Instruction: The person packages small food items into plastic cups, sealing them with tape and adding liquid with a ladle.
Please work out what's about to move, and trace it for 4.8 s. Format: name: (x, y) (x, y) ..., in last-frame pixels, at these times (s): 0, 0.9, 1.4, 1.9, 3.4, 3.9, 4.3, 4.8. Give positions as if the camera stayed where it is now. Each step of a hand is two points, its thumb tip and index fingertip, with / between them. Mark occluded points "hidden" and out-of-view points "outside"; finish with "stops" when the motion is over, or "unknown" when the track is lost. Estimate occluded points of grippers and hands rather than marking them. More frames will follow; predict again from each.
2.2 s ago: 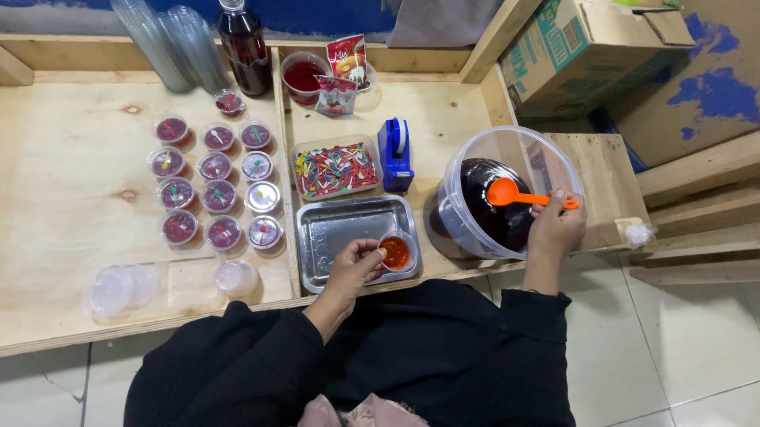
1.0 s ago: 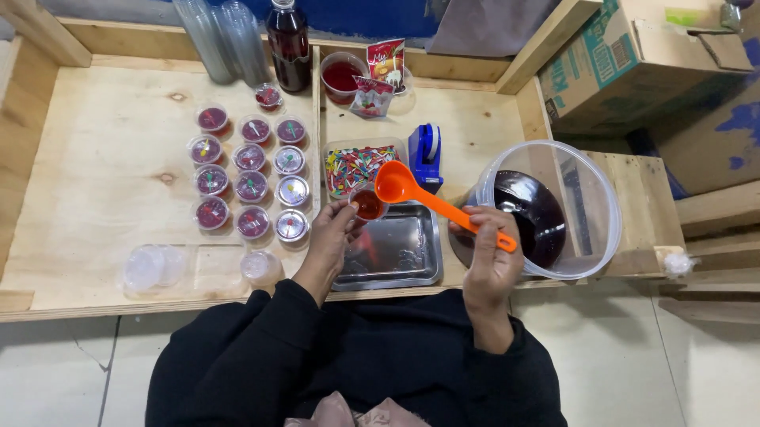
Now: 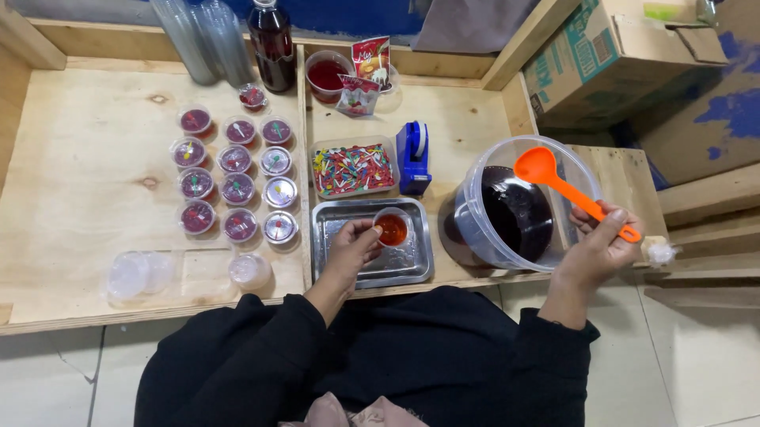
orange plastic ladle: (570, 192) (558, 215) (578, 207) (474, 201) (563, 217) (556, 219) (576, 213) (475, 205)
small clear cup of red liquid: (392, 229) (413, 258) (396, 235) (368, 208) (409, 255) (412, 259) (404, 247) (376, 217)
left hand: (378, 232)/(377, 224) (406, 256)/(398, 248) (382, 237)/(383, 229) (357, 210)/(352, 206) (399, 251)/(392, 246) (404, 256)/(397, 250) (395, 244)/(389, 239) (363, 217)/(358, 214)
right hand: (622, 209)/(609, 207) (595, 208)/(584, 214) (652, 226)/(633, 220) (552, 216)/(525, 216) (605, 211)/(594, 218) (594, 210)/(582, 218) (643, 223)/(624, 224) (545, 220)/(519, 220)

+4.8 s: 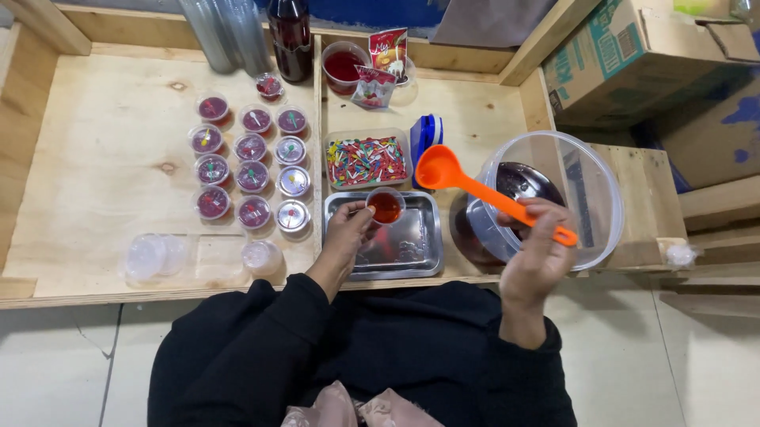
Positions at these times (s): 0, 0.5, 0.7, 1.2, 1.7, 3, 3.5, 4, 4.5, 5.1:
orange plastic ladle: (487, 195) (412, 203) (495, 183) (568, 211) (568, 211) (402, 212) (418, 222) (426, 235) (412, 237) (412, 241)
small clear cup of red liquid: (385, 208) (372, 196) (377, 200) (403, 231) (413, 241) (373, 207) (374, 207) (372, 211) (370, 213) (367, 223)
left hand: (372, 206)/(366, 204) (360, 197)/(354, 196) (364, 201)/(358, 198) (395, 228)/(388, 224) (404, 238)/(397, 232) (364, 211)/(359, 207) (363, 213)/(355, 209) (362, 218)/(354, 214) (361, 221)/(352, 212) (358, 230)/(352, 216)
right hand: (559, 211)/(531, 211) (437, 237)/(428, 230) (550, 212)/(528, 211) (612, 205)/(599, 211) (609, 205)/(598, 210) (417, 241)/(411, 238) (425, 213)/(433, 214) (435, 243)/(445, 241) (419, 245)/(421, 243) (384, 218)/(380, 211)

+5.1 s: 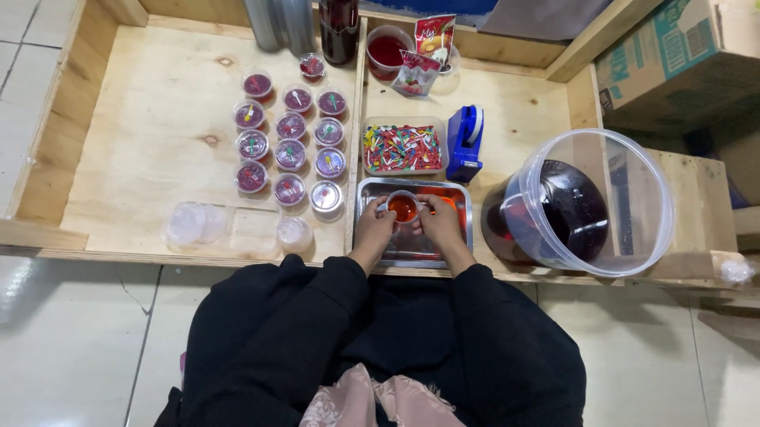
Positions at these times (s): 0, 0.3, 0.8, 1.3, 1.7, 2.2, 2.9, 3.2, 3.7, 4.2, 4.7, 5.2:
small clear plastic lid: hidden hidden hidden hidden hidden hidden hidden hidden hidden hidden (307, 176) (409, 210)
left hand: (394, 214)/(389, 201) (388, 217)/(388, 207) (386, 223)/(384, 213) (392, 235)/(379, 217) (321, 215)/(319, 194) (132, 209)/(136, 198) (150, 206)/(155, 207) (151, 207)/(155, 209) (150, 206)/(152, 208) (157, 212)/(151, 204) (295, 194)/(295, 182) (386, 206)/(384, 200)
right hand: (421, 205)/(417, 198) (410, 220)/(407, 209) (408, 224)/(406, 216) (430, 207)/(430, 204) (368, 192)/(365, 182) (184, 206)/(183, 197) (199, 217)/(200, 205) (195, 215)/(202, 203) (211, 206)/(210, 201) (207, 191)/(205, 185) (320, 189)/(322, 170) (425, 209)/(428, 199)

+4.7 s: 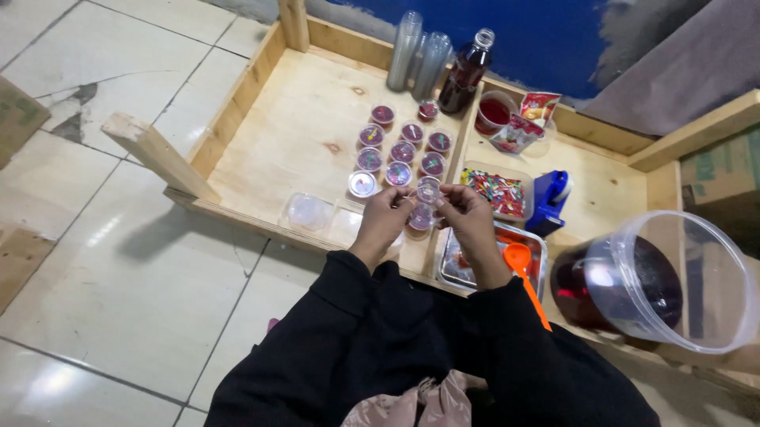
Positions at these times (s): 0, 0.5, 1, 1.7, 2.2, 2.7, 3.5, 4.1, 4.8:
small clear plastic lid: (427, 190) (488, 246) (474, 253) (475, 252) (477, 253) (484, 250) (482, 250) (479, 255) (478, 260)
left hand: (414, 203)/(414, 193) (474, 235)/(470, 230) (471, 246)/(466, 235) (468, 245)/(471, 236) (471, 246)/(473, 235) (485, 238)/(486, 224) (480, 243)/(478, 226) (477, 256)/(473, 233) (481, 246)/(475, 223)
right hand: (437, 203)/(441, 188) (501, 249)/(505, 241) (482, 256)/(483, 248) (480, 256)/(484, 250) (482, 255)/(484, 251) (479, 259)/(488, 254) (477, 261)/(488, 257) (479, 255)/(496, 241) (484, 257)/(500, 246)

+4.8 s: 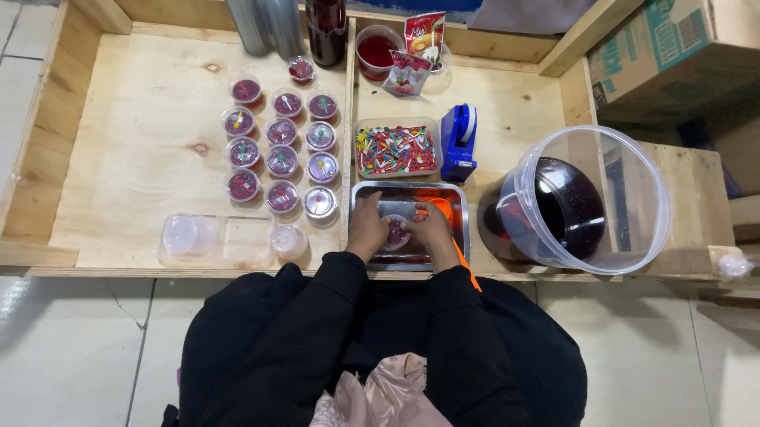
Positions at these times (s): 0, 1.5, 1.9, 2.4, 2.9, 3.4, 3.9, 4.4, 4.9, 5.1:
left hand: (388, 219)/(377, 195) (386, 232)/(380, 206) (397, 253)/(387, 210) (389, 211)/(379, 180) (391, 210)/(385, 183) (385, 214)/(381, 193) (389, 233)/(377, 201) (396, 236)/(378, 199) (386, 224)/(372, 197) (384, 227)/(370, 201)
right hand: (404, 224)/(419, 206) (400, 230)/(415, 216) (396, 224)/(407, 209) (409, 218)/(418, 205) (393, 232)/(405, 223) (397, 224)/(413, 215) (398, 218)/(414, 207) (389, 222)/(405, 202) (405, 223)/(415, 210) (401, 226)/(410, 216)

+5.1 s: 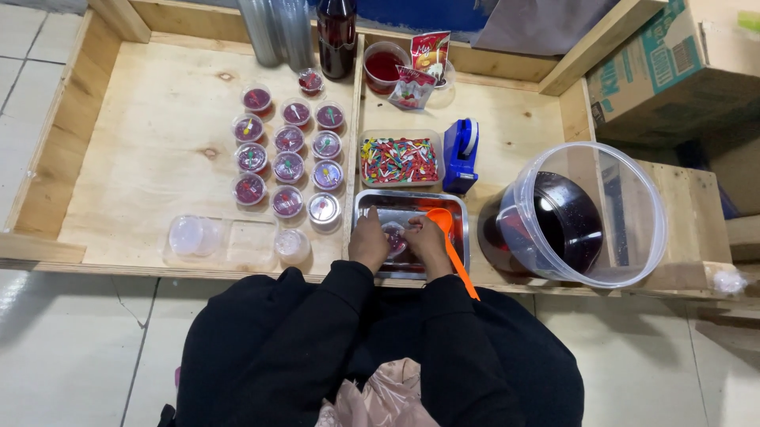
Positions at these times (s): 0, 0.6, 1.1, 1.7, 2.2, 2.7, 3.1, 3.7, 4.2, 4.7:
left hand: (383, 234)/(370, 209) (388, 237)/(373, 207) (397, 237)/(381, 206) (389, 229)/(380, 193) (388, 232)/(382, 212) (388, 231)/(381, 208) (394, 237)/(384, 206) (392, 221)/(389, 195) (390, 222)/(386, 198) (386, 231)/(380, 211)
right hand: (399, 234)/(409, 225) (398, 234)/(401, 226) (397, 231)/(396, 221) (401, 244)/(406, 231) (404, 250)/(408, 231) (399, 229)/(412, 220) (397, 226)/(405, 215) (403, 240)/(410, 226) (406, 242)/(409, 227) (400, 228)/(410, 217)

